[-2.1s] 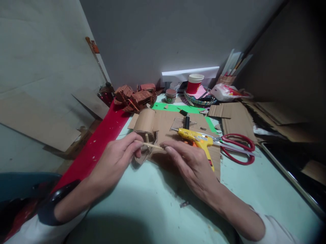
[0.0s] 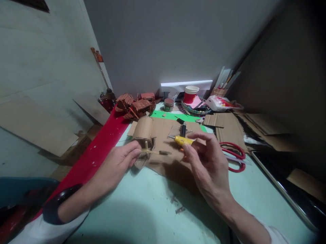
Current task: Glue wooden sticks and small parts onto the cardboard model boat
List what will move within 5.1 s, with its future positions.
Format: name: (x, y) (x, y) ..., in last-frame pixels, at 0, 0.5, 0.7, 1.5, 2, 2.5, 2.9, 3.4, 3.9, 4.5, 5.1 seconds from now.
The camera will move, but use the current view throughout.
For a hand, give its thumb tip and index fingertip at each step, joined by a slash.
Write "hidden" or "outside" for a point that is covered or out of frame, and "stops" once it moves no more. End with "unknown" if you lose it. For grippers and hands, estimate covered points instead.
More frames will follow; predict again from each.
left hand: (142, 147)/(134, 163) (141, 148)/(133, 163) (142, 148)/(134, 163) (143, 149)/(141, 158) (147, 150)/(150, 149) (145, 150)/(150, 152) (146, 151)/(153, 151) (144, 147)/(154, 146) (136, 142)/(143, 143) (133, 138)/(136, 149) (137, 145)/(141, 146)
right hand: (184, 146)/(187, 138) (183, 144)/(181, 146) (176, 145)/(177, 153) (167, 157)/(164, 158) (166, 159)/(164, 160) (167, 152)/(164, 161) (165, 154)/(165, 167) (166, 153)/(162, 161) (169, 149)/(171, 167) (160, 162)/(159, 163) (156, 168)/(156, 161)

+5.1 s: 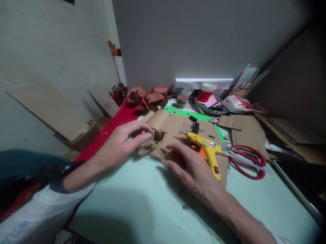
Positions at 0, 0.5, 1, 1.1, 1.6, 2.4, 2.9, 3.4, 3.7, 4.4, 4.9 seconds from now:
left hand: (150, 133)/(153, 135) (151, 134)/(155, 139) (153, 135)/(157, 136) (152, 136)/(156, 137) (153, 138)/(157, 138) (152, 138)/(154, 141) (152, 139)/(154, 142) (152, 139)/(153, 145) (152, 138)/(155, 143) (151, 138)/(154, 142) (151, 136)/(154, 138)
right hand: (166, 161)/(166, 153) (171, 153)/(170, 156) (173, 152)/(172, 155) (173, 152)/(172, 155) (173, 143)/(174, 160) (169, 151)/(164, 149) (170, 153)/(168, 147) (175, 157)/(167, 150) (168, 152)/(163, 141) (170, 153)/(163, 155) (177, 158)/(164, 140)

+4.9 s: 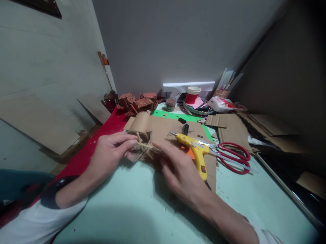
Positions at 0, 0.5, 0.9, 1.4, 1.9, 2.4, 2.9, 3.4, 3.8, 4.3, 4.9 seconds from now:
cardboard model boat with wooden oar: (141, 130) (139, 131) (140, 131) (139, 132) (142, 133) (142, 131) (140, 132) (138, 131) (137, 129) (135, 128) (134, 125)
left hand: (138, 141)/(141, 142) (139, 142)/(142, 143) (139, 143)/(142, 145) (139, 142)/(142, 146) (141, 142)/(144, 151) (128, 128)/(135, 131) (125, 126)/(133, 128) (113, 125)/(127, 129) (115, 126)/(122, 138) (119, 128)/(127, 134) (116, 126)/(123, 131)
right hand: (165, 160)/(153, 144) (180, 151)/(171, 133) (176, 142)/(175, 152) (165, 154)/(166, 145) (159, 157)/(155, 149) (159, 160)/(152, 151) (155, 163)/(151, 155) (151, 167)/(149, 158) (153, 158)/(153, 149) (154, 140)/(153, 139) (131, 139)/(126, 145)

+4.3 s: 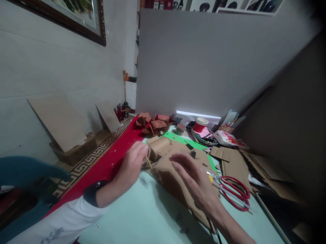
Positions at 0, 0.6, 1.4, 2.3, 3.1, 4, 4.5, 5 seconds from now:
cardboard model boat with wooden oar: (158, 149) (158, 147) (164, 156) (219, 174) (242, 179) (195, 162) (203, 165) (203, 165)
left hand: (146, 146)/(150, 152) (146, 145)/(149, 150) (140, 142)/(139, 145) (202, 185)/(196, 191) (216, 195)/(224, 195) (211, 187)/(202, 173) unknown
right hand: (173, 162)/(171, 161) (153, 157)/(149, 161) (172, 157)/(166, 160) (260, 196)/(260, 209) (285, 208)/(279, 220) (270, 204)/(252, 192) (246, 219)/(236, 208) (240, 200)/(232, 206)

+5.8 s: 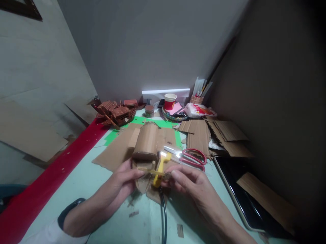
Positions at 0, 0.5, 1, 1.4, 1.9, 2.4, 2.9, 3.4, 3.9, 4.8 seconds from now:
cardboard model boat with wooden oar: (146, 150) (143, 150) (145, 149) (143, 147) (126, 135) (117, 143) (117, 145) (112, 149) (115, 143) (117, 145)
left hand: (148, 171)/(148, 155) (142, 163)/(143, 156) (145, 166)/(148, 157) (141, 163)/(144, 158) (126, 151)/(128, 141) (114, 158)/(119, 150) (117, 156)/(118, 149) (100, 151)/(101, 145) (122, 156)/(124, 148) (120, 159)/(122, 160)
right hand: (171, 169)/(165, 176) (169, 171)/(163, 174) (175, 167)/(163, 169) (173, 176)/(162, 165) (172, 171)/(172, 170) (172, 170)/(177, 184) (168, 172)/(174, 184) (160, 171)/(161, 174) (146, 156)/(138, 158) (133, 167)/(130, 169)

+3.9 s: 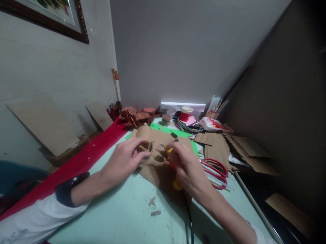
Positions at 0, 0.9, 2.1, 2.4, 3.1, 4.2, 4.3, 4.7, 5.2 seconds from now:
left hand: (150, 151)/(150, 145) (147, 154)/(148, 155) (148, 155)/(148, 161) (148, 157)/(148, 162) (145, 153)/(146, 156) (147, 155)/(146, 160) (148, 155)/(147, 161) (147, 155)/(147, 159) (148, 157)/(147, 157)
right hand: (173, 154)/(165, 155) (158, 164)/(154, 166) (154, 173)/(155, 183) (153, 177)/(155, 187) (167, 172)/(163, 172) (155, 160)/(156, 166) (157, 161)/(157, 168) (161, 165)/(157, 170) (159, 170)/(156, 171)

